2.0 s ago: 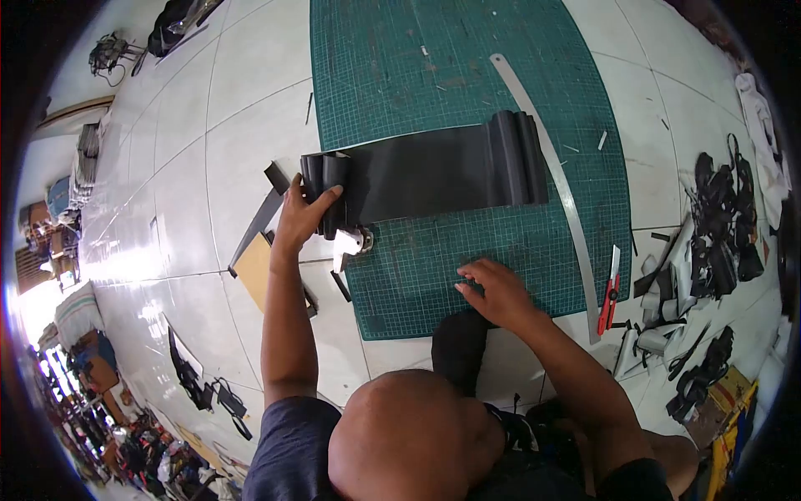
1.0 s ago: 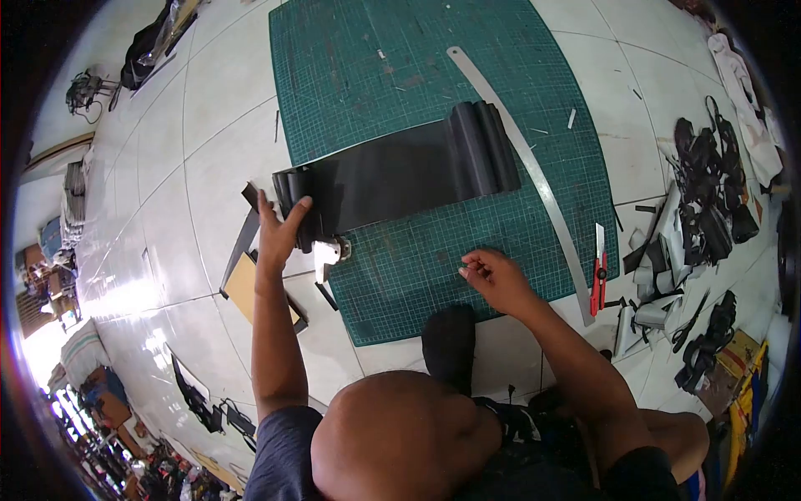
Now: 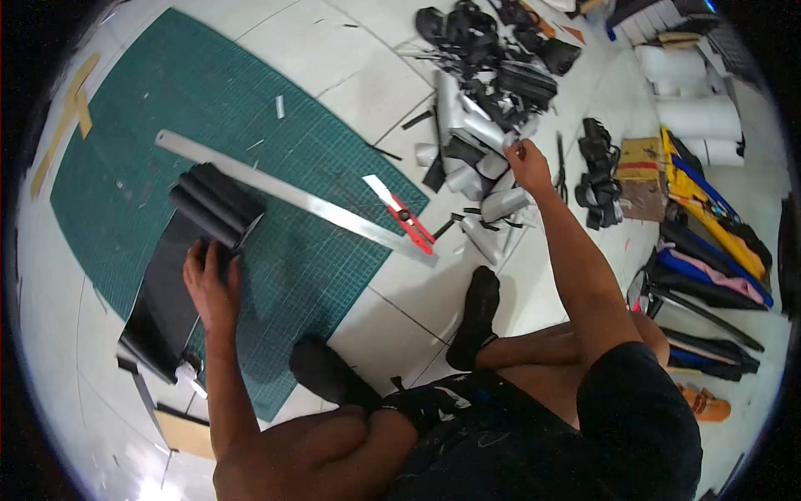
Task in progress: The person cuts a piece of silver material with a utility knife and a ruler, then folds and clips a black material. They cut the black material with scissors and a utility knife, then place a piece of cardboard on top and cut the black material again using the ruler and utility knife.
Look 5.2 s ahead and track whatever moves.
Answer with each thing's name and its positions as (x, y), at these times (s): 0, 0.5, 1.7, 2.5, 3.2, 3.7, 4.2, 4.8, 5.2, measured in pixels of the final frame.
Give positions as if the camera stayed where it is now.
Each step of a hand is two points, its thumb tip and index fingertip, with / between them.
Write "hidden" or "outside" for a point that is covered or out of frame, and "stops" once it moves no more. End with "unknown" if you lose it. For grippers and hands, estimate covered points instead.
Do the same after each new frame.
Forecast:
large black scissors: (561, 173) (563, 178) (534, 142) (499, 101) (308, 269) (308, 261) (295, 252) (277, 244) (255, 231)
left hand: (230, 262)/(211, 242) (231, 260)/(213, 242) (239, 255)/(215, 238) (154, 339)/(127, 341) (256, 235)/(254, 196) (245, 237)/(240, 208) (241, 243)/(226, 223) stops
right hand: (504, 148)/(513, 150) (553, 203)/(557, 200) (533, 136)/(525, 139) (486, 104)/(490, 121) (335, 282)/(338, 309) (336, 277)/(341, 301) (325, 262)/(326, 290) (310, 267)/(321, 286) (291, 248)/(296, 275)

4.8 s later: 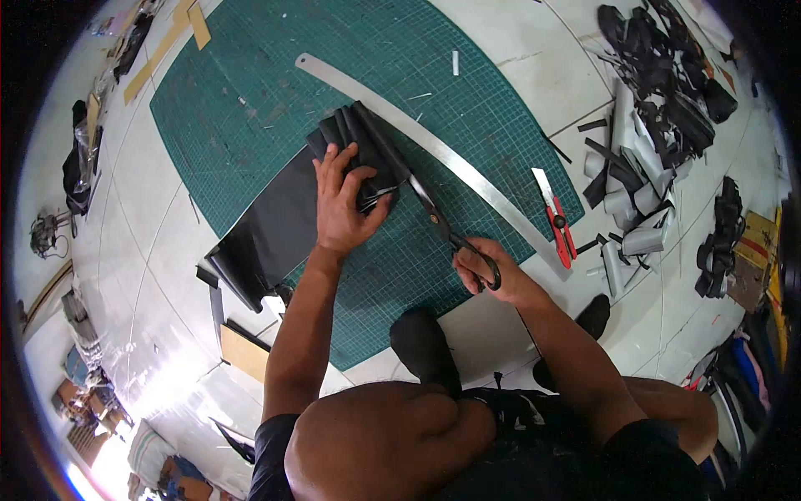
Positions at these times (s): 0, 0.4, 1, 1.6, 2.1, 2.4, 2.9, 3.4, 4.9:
large black scissors: (438, 220) (421, 201) (409, 183) (401, 156) (588, 123) (597, 131) stops
red utility knife: (557, 220) (557, 220) (557, 220) (557, 220) (557, 220) (556, 209) (522, 194) (493, 197) (452, 226)
right hand: (460, 250)/(459, 269) (446, 225)/(438, 250) (419, 199)/(422, 225) (406, 181)/(418, 207) (578, 161)/(590, 152) (552, 218)/(574, 208) (510, 203)/(533, 199) (488, 196)/(481, 182) (453, 243)/(463, 213)

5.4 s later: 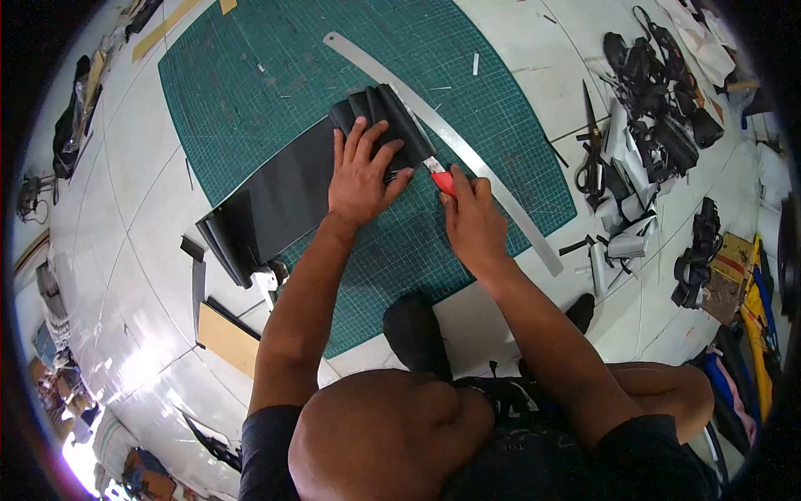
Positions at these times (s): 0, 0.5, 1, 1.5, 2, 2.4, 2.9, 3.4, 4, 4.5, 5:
red utility knife: (444, 183) (456, 182) (436, 140) (460, 35) (470, 224) (457, 205) (449, 180) (447, 163) (478, 83) (467, 224) (442, 178)
left hand: (408, 171)/(400, 142) (406, 172)/(401, 145) (406, 172)/(401, 145) (409, 174)/(402, 144) (410, 170)/(393, 125) (406, 164)/(391, 129) (406, 167)/(393, 131) (405, 168)/(394, 134) (411, 170)/(393, 127) stops
right hand: (447, 198)/(457, 170) (460, 197)/(470, 171) (438, 154)/(446, 129) (452, 42)/(467, 33) (466, 239)/(479, 213) (455, 219)/(467, 194) (451, 193)/(460, 167) (453, 179)/(462, 154) (471, 94)/(484, 78) (464, 237)/(475, 211) (442, 192)/(452, 169)

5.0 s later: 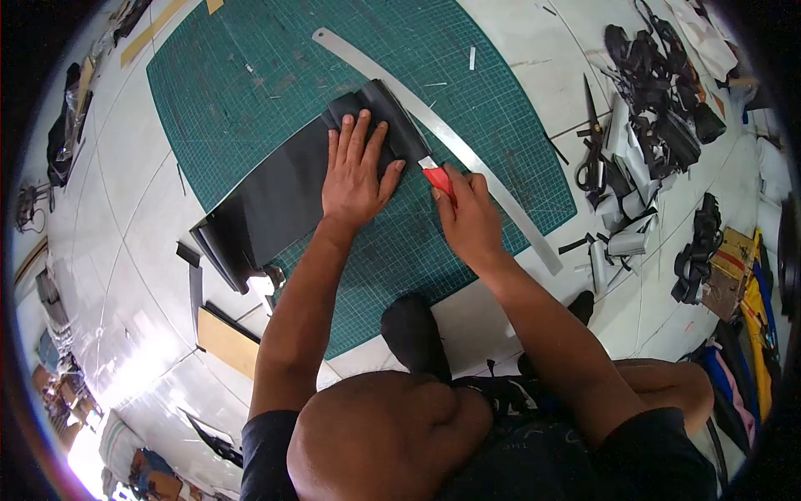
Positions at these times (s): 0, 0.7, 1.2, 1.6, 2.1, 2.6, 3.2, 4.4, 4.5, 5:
stack of black sheets with curled ends: (298, 179) (302, 176) (298, 179) (295, 182) (296, 180) (298, 178) hidden (279, 202) (282, 198) (300, 187)
red utility knife: (438, 179) (444, 154) (471, 105) (478, 217) (457, 209) (452, 178) (448, 164) (492, 187) (492, 193) (467, 229)
left hand: (399, 161)/(382, 122) (399, 162)/(384, 123) (404, 166)/(378, 117) (394, 170)/(357, 114) (396, 158)/(379, 119) (402, 162)/(383, 119) unknown
right hand: (438, 194)/(449, 169) (446, 165)/(454, 142) (468, 118)/(480, 98) (474, 230)/(487, 204) (454, 224)/(466, 197) (456, 191)/(462, 165) (451, 180)/(458, 155) (488, 203)/(496, 183) (488, 207)/(498, 187) (465, 242)/(475, 215)

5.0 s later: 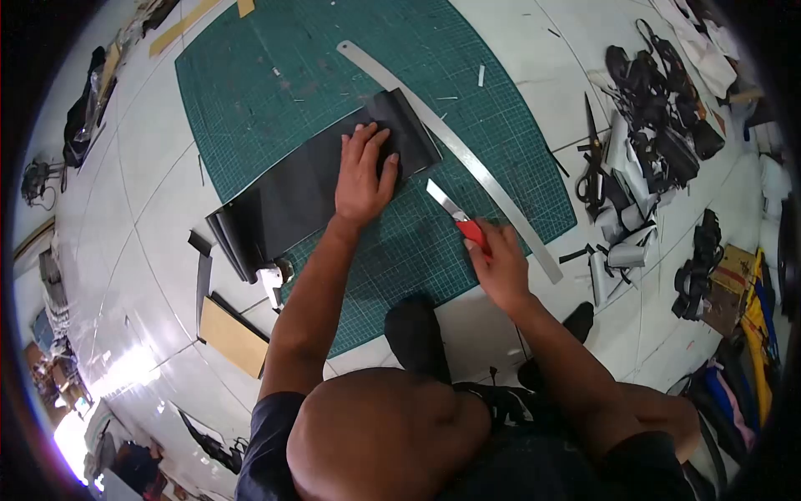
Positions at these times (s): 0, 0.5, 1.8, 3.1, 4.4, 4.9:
stack of black sheets with curled ends: (318, 182) (317, 179) (320, 174) (337, 189) (306, 168) (355, 148)
red utility knife: (472, 232) (450, 195) (423, 104) (551, 191) (554, 189) (485, 214)
long steel ruler: (464, 153) (464, 153) (464, 153) (548, 142) (557, 163) (557, 163)
left hand: (394, 158)/(386, 130) (403, 161)/(389, 130) (407, 163)/(392, 130) (398, 154)/(421, 134) (230, 204)/(213, 214) (435, 157)/(466, 122)
right hand: (470, 244)/(480, 219) (450, 209)/(462, 185) (428, 112)/(437, 98) (535, 192)/(556, 201) (537, 193)/(556, 199) (482, 230)/(498, 212)

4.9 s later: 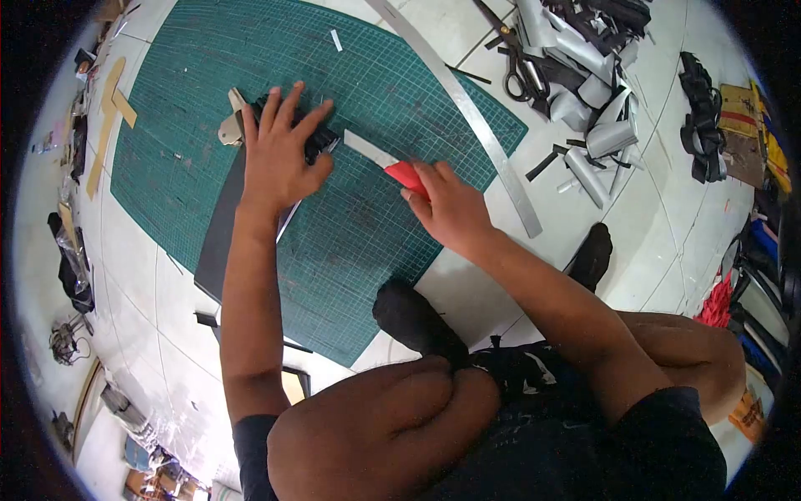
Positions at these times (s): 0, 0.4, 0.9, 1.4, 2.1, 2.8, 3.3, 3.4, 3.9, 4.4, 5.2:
red utility knife: (404, 175) (394, 186) (376, 177) (357, 157) (372, 146) (329, 35) (406, 179) (402, 186) (362, 163) (368, 152) (356, 139)
left hand: (317, 153)/(324, 102) (308, 163)/(298, 133) (317, 162)/(292, 140) (323, 162)/(298, 141) (319, 162)/(299, 144) (321, 166)/(295, 139) stops
right hand: (409, 194)/(419, 165) (399, 204)/(407, 170) (385, 196)/(391, 161) (369, 175)/(371, 142) (379, 157)/(378, 127) (325, 58)/(339, 38) (410, 195)/(417, 163) (409, 203)/(414, 170) (371, 179)/(372, 146) (376, 163)/(373, 132) (371, 152)/(367, 122)

